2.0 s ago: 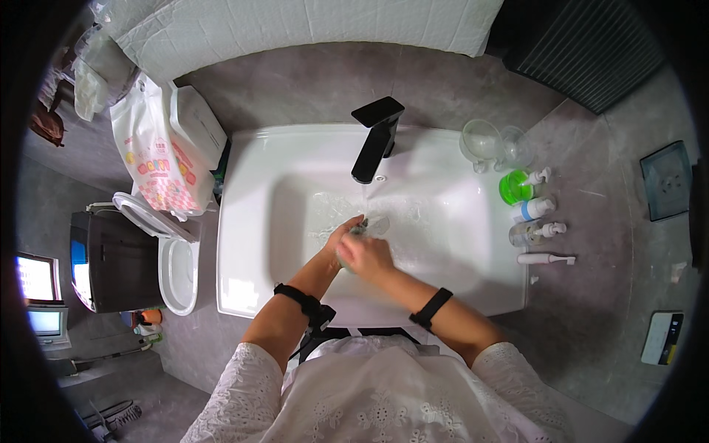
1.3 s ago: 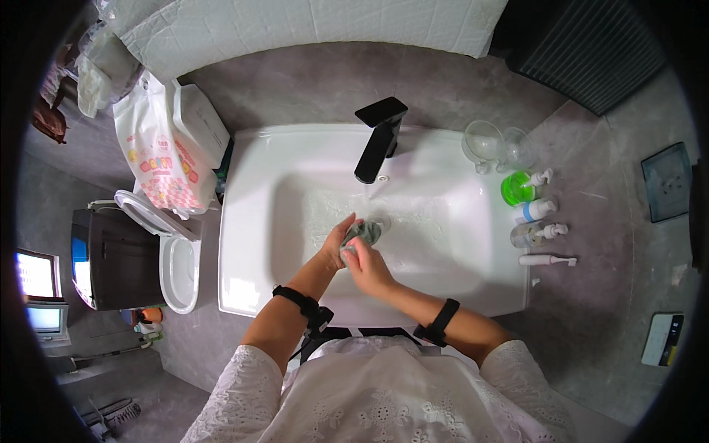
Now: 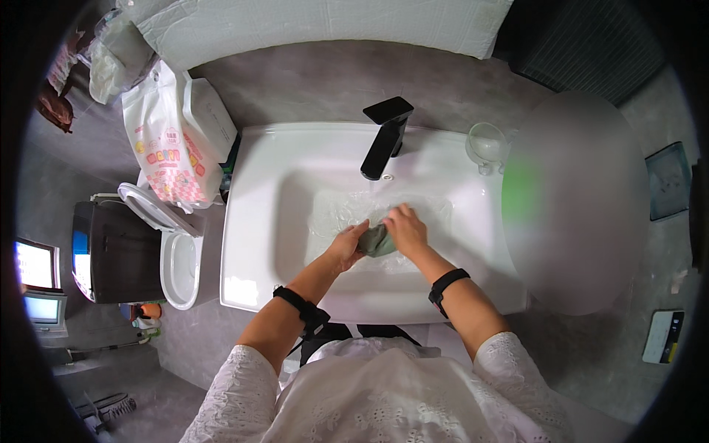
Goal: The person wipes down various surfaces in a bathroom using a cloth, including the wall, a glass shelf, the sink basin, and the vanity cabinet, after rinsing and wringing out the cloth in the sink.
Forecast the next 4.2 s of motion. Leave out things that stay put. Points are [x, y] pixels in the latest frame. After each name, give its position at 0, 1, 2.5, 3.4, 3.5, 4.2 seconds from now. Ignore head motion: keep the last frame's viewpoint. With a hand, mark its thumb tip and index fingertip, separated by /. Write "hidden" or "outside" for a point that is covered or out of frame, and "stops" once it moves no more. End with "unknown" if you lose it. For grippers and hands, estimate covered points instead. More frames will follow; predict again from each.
gray-green cleaning cloth: [376, 240] [382, 233] [350, 201] [350, 232] [348, 224] [288, 171]
left hand: [366, 222]/[372, 225] [390, 256]/[382, 215] [363, 200]/[364, 195] [339, 215]/[344, 204] [336, 215]/[336, 204] [272, 187]/[277, 173]
right hand: [376, 223]/[384, 219] [377, 222]/[378, 226] [380, 193]/[347, 167] [337, 232]/[344, 240] [339, 224]/[344, 231] [290, 170]/[289, 167]

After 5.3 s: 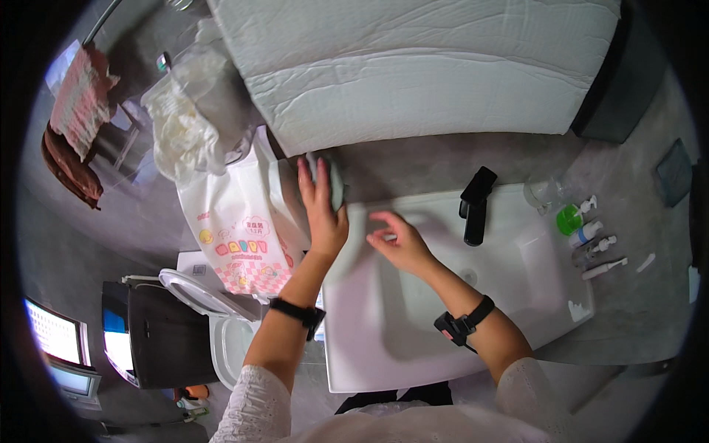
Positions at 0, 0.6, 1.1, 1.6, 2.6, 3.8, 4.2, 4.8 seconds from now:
gray-green cleaning cloth: [327, 181] [378, 162] [417, 157] [485, 147] [468, 182] [507, 166] [486, 190] [533, 233]
left hand: [343, 198]/[327, 165] [396, 175]/[414, 151] [428, 165]/[450, 151] [504, 159]/[508, 139] [496, 232]/[497, 202] [508, 220]/[506, 193] [501, 236]/[498, 209] [539, 235]/[528, 221]
right hand: [367, 242]/[368, 219] [439, 292]/[434, 281] [474, 293]/[468, 282] [499, 291]/[491, 280] [477, 186]/[476, 179] [500, 172]/[501, 165] [467, 209]/[466, 193] [545, 237]/[545, 219]

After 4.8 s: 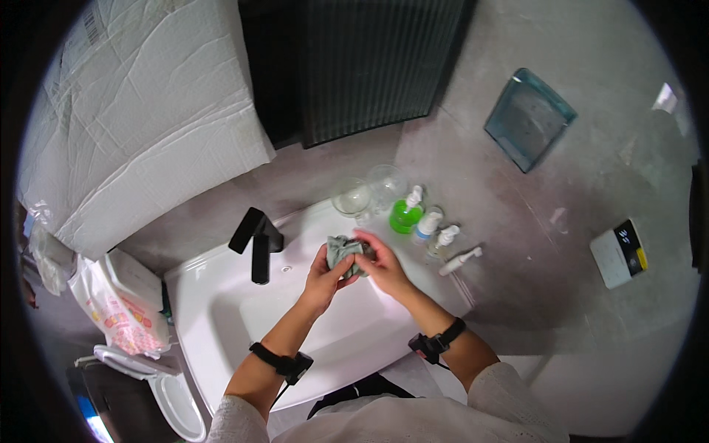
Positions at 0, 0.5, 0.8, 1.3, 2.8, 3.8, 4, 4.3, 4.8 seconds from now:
gray-green cleaning cloth: [346, 254] [445, 151] [410, 134] [441, 140] [568, 299] [679, 252] [687, 195] [623, 196] [590, 172]
left hand: [351, 254]/[344, 240] [461, 162]/[447, 155] [426, 131]/[408, 128] [463, 155]/[441, 139] [550, 323]/[579, 297] [658, 286]/[692, 251] unknown
right hand: [360, 255]/[360, 234] [468, 224]/[478, 198] [468, 218]/[470, 195] [494, 250]/[490, 244] [561, 358]/[559, 356] [616, 347]/[616, 349] [623, 338]/[623, 340] [606, 298]/[608, 298] [552, 291]/[553, 285]

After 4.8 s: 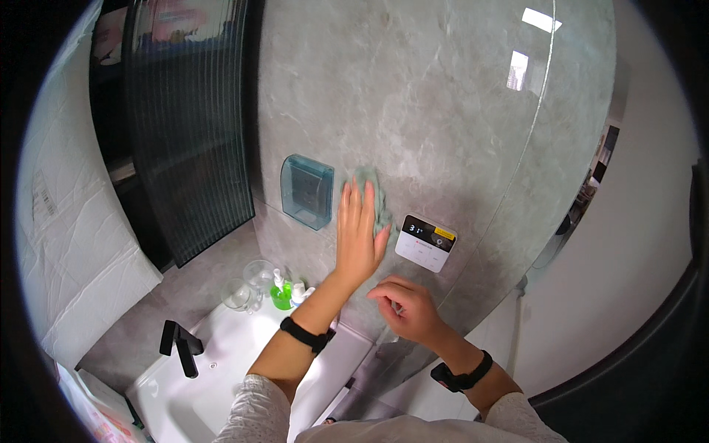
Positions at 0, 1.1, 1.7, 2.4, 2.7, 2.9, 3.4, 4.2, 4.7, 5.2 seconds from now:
gray-green cleaning cloth: [370, 197] [318, 170] [315, 185] [360, 194] [358, 250] [379, 184] [337, 122] [296, 39] [471, 24] [561, 179]
left hand: [384, 229]/[368, 189] [332, 196]/[328, 161] [312, 199]/[306, 172] [362, 231]/[359, 191] [364, 263]/[351, 228] [376, 235]/[367, 190] [362, 143]/[331, 107] [314, 48]/[294, 29] [466, 49]/[454, 4] [556, 218]/[589, 180]
right hand: [383, 299]/[377, 294] [362, 279]/[356, 278] [338, 261]/[331, 259] [363, 282]/[356, 281] [378, 290]/[371, 288] [374, 280]/[366, 277] [361, 222]/[351, 218] [439, 251]/[430, 246] [528, 230]/[525, 227] [548, 253]/[548, 249]

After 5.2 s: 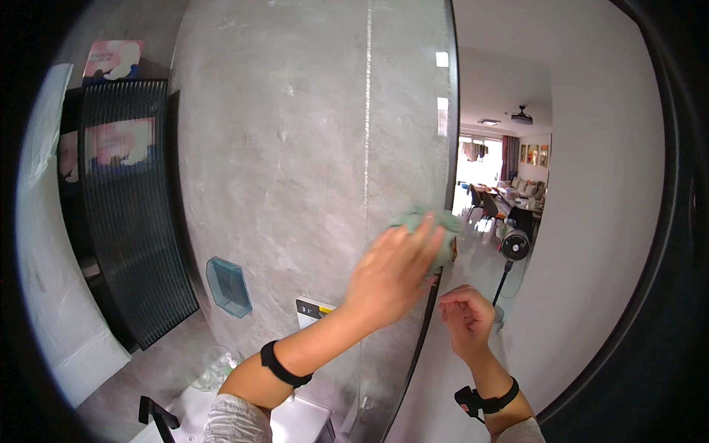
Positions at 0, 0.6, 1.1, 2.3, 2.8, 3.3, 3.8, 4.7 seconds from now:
gray-green cleaning cloth: [430, 235] [440, 328] [434, 260] [408, 337] [396, 355] [388, 378] [383, 378] [378, 402]
left hand: [438, 272]/[459, 227] [437, 337]/[437, 301] [424, 341]/[401, 297] [405, 381]/[391, 344] [405, 388]/[383, 363] [399, 407]/[384, 384] [387, 420]/[368, 402] [360, 437]/[354, 425]
right hand: [446, 304]/[441, 302] [406, 377]/[438, 321] [417, 289]/[435, 245] [389, 377]/[411, 344] [388, 384]/[396, 350] [378, 403]/[387, 373] [379, 399]/[378, 377] [387, 410]/[384, 402]

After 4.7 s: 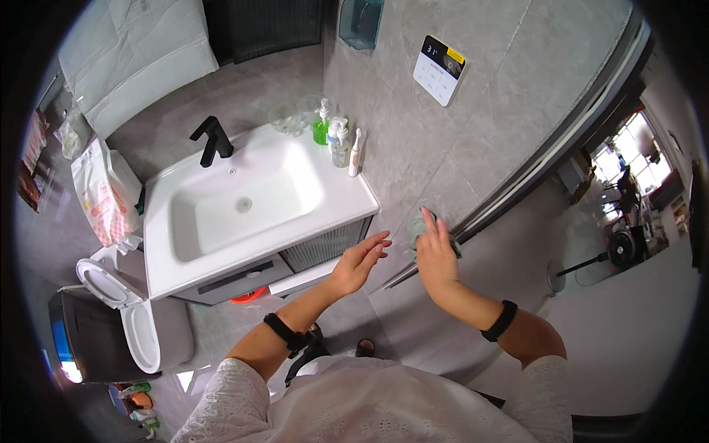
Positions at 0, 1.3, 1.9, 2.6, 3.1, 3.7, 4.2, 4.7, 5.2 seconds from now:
gray-green cleaning cloth: [427, 233] [246, 144] [248, 43] outside outside hidden outside hidden hidden
left hand: [379, 248]/[386, 234] [242, 146]/[246, 136] [227, 71]/[221, 44] [223, 5]/outside outside outside outside outside outside
right hand: [426, 247]/[431, 237] [246, 169]/[234, 130] [246, 66]/[234, 53] outside outside unknown

